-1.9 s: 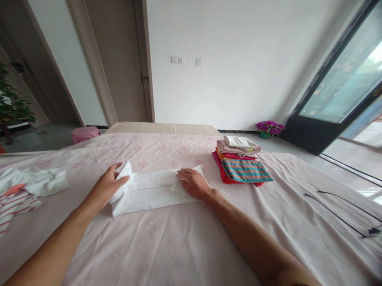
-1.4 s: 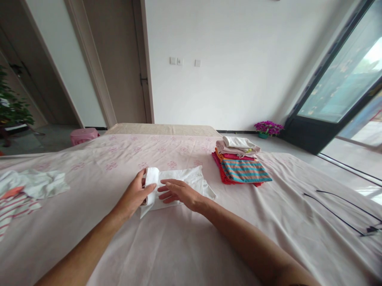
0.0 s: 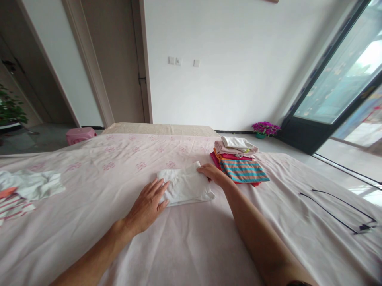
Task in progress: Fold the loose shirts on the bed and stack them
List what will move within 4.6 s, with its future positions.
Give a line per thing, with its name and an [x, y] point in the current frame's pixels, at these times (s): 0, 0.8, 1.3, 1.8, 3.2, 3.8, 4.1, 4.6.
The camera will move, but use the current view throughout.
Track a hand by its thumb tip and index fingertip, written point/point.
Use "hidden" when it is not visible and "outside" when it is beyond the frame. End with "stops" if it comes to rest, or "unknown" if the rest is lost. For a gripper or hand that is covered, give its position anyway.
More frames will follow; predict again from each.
plain white shirt: [184, 185] [183, 186] [184, 185] [184, 186] [179, 189] [178, 188] [179, 188] [174, 190]
left hand: [167, 200]/[170, 184] [166, 205]/[172, 190] [166, 200]/[170, 189] [163, 187]/[162, 176] [164, 196]/[165, 181] stops
right hand: [198, 171]/[198, 174] [194, 170]/[191, 165] [201, 168]/[198, 166] [197, 171]/[198, 166] [192, 174]/[192, 166] [195, 167]/[193, 163] [192, 165]/[190, 159] [179, 182]/[179, 171]

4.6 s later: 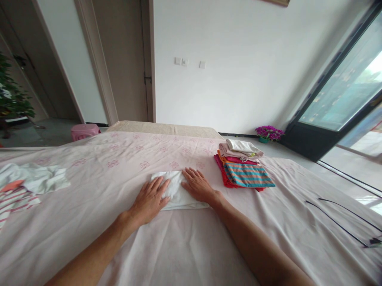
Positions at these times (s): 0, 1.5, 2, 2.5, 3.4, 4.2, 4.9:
plain white shirt: [178, 191] [178, 192] [172, 191] [170, 192] [173, 191] [183, 190] [197, 190]
left hand: [168, 197]/[169, 181] [167, 197]/[167, 181] [153, 182]/[147, 172] [159, 172]/[157, 168] [166, 187]/[161, 174] [179, 181]/[176, 174] [192, 181]/[192, 172]
right hand: [182, 183]/[183, 172] [183, 183]/[183, 171] [180, 185]/[181, 171] [172, 201]/[169, 181] [180, 186]/[186, 172] [184, 175]/[178, 175] [198, 177]/[194, 175]

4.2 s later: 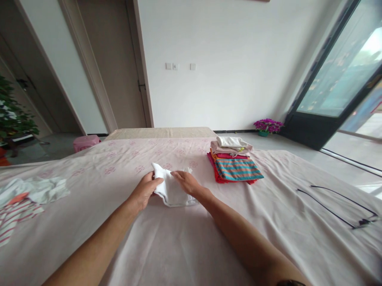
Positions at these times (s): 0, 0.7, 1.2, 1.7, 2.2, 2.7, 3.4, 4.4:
plain white shirt: [173, 188] [190, 187] [190, 186] [186, 186] [183, 188] [180, 192] [228, 157] [229, 167]
left hand: [166, 180]/[165, 174] [181, 179]/[182, 171] [195, 192]/[192, 178] [169, 201]/[177, 194] [135, 196]/[138, 188] stops
right hand: [173, 174]/[169, 175] [188, 176]/[185, 174] unknown

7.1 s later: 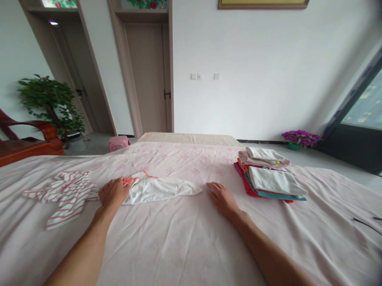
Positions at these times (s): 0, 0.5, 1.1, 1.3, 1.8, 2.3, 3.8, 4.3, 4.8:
white Daisy Duck tank top with orange trim: [156, 189] [169, 185] [181, 200] [185, 199] [190, 202] [187, 193] [184, 193] [184, 192] [184, 184]
left hand: [130, 182]/[126, 182] [177, 192]/[180, 183] [160, 188]/[163, 186] [167, 194]/[168, 194] [179, 184]/[177, 180] [156, 167]/[152, 166] [154, 166]/[153, 166] [158, 163]/[155, 163] [162, 166]/[161, 161]
right hand: [211, 193]/[206, 185] [208, 188]/[203, 187] [203, 190]/[201, 193] [223, 180]/[220, 181] [232, 180]/[229, 182] unknown

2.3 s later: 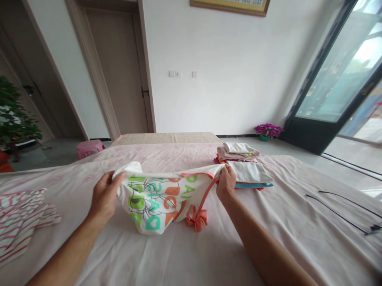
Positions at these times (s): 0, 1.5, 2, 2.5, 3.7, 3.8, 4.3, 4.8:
white Daisy Duck tank top with orange trim: [164, 198] [164, 197] [164, 196] [164, 187] [164, 185] [165, 190] [164, 192] [163, 183]
left hand: [126, 174]/[124, 173] [129, 172]/[128, 172] [133, 168]/[131, 168] [139, 170]/[138, 165] [117, 209]/[127, 209] [114, 214]/[123, 215] [117, 207]/[121, 203] [122, 190]/[121, 193]

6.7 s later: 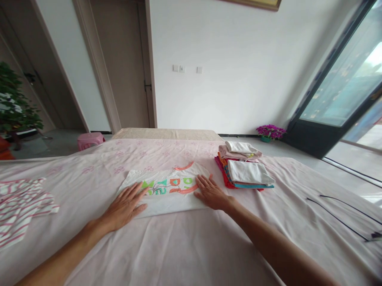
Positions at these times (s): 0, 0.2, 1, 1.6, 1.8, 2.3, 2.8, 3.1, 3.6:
white Daisy Duck tank top with orange trim: [166, 191] [164, 192] [163, 194] [160, 199] [160, 200] [168, 199] [170, 199] [165, 198] [164, 199]
left hand: [143, 205]/[148, 189] [132, 191]/[134, 183] [125, 175]/[126, 173] [119, 193]/[119, 191] [115, 194]/[119, 192] [167, 193]/[175, 188] [175, 189]/[177, 193] [172, 195]/[177, 187] [138, 198]/[137, 186]
right hand: [196, 194]/[195, 180] [199, 184]/[197, 180] [202, 169]/[200, 167] [207, 188]/[208, 193] [211, 196]/[206, 197] [218, 185]/[212, 177] [218, 181]/[211, 178] [192, 199]/[187, 185] [192, 201]/[186, 190]

